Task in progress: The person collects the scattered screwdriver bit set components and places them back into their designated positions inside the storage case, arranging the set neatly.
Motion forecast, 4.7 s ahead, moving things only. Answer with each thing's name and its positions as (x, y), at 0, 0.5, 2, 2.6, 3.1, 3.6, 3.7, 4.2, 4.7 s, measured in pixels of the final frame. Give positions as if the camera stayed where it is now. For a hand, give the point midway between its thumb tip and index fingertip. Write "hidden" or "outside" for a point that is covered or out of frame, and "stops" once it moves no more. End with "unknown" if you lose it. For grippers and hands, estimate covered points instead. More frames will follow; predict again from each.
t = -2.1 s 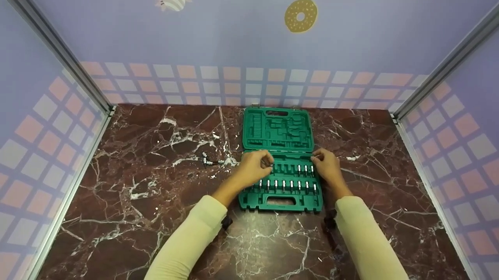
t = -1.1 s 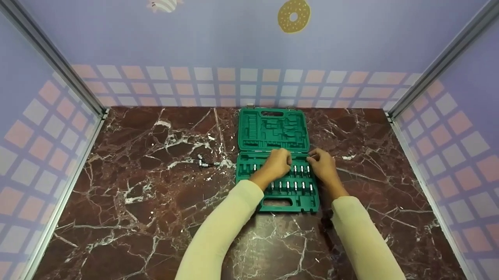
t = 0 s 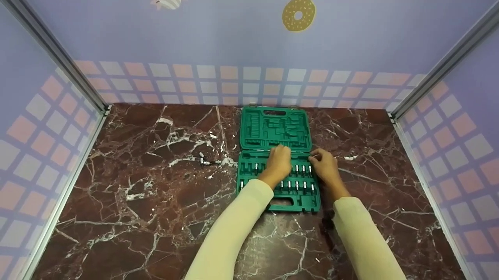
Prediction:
left hand: (287, 158) (288, 159) (232, 154) (204, 159) (199, 159) stops

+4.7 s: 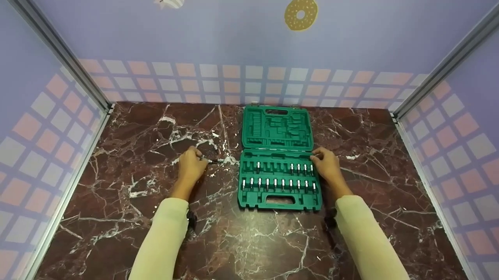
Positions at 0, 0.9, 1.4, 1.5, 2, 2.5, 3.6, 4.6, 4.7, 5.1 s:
chrome socket with black bit: (200, 157) (230, 156) (246, 158) (250, 158) (269, 160) (283, 160) hidden (285, 168) stops
left hand: (200, 155) (228, 154) (245, 155) (248, 155) (268, 157) (280, 157) (283, 158) (283, 158) (283, 158) (277, 156)

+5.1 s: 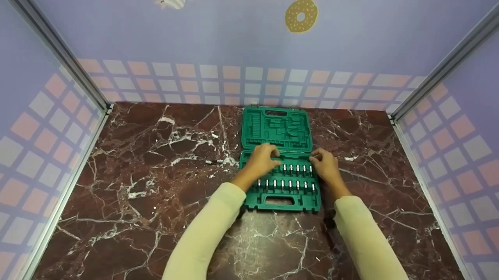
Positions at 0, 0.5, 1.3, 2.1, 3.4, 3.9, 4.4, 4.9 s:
chrome socket with black bit: (209, 162) (209, 162) (209, 162) (209, 162) (216, 163) (231, 162) (253, 164) (268, 162)
left hand: (277, 157) (257, 154) (220, 158) (210, 160) (216, 161) (229, 158) (252, 158) (269, 157)

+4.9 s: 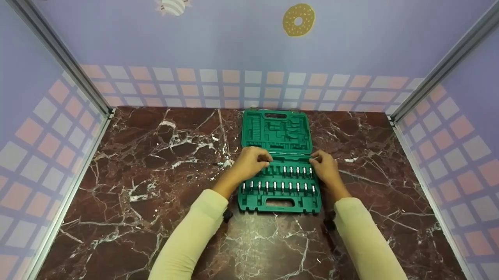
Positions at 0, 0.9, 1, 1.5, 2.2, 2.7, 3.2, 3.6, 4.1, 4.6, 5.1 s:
chrome socket with black bit: (267, 164) (280, 169) stops
left hand: (268, 159) (279, 164) (280, 164) (278, 162) (278, 161) (274, 160) (261, 159) (245, 157) (225, 158) (217, 162) (220, 161)

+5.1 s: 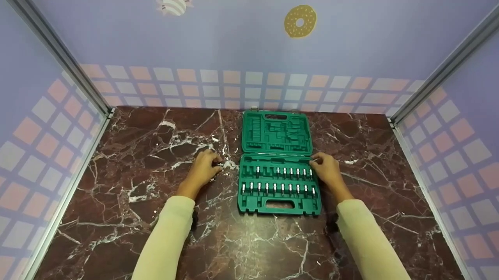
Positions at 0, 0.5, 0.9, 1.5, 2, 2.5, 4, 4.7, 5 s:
chrome socket with black bit: (218, 164) (220, 164) (227, 162) (240, 160) (255, 161) (269, 164) hidden (271, 172) (271, 171)
left hand: (220, 162) (220, 161) (226, 159) (239, 157) (254, 158) (267, 161) (271, 162) (269, 161) (262, 154)

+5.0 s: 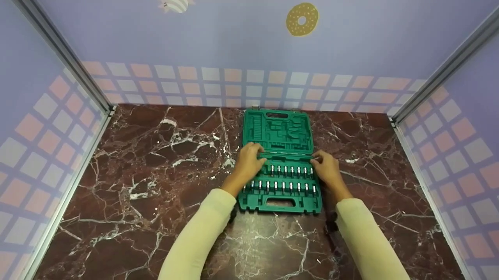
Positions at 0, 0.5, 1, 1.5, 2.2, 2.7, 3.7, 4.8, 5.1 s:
chrome socket with black bit: hidden hidden (237, 154) (238, 154) (240, 155) (238, 154) (239, 155) (264, 164) (266, 166)
left hand: (263, 152) (242, 145) (235, 153) (237, 153) (238, 152) (237, 153) (238, 152) (264, 162) (266, 163)

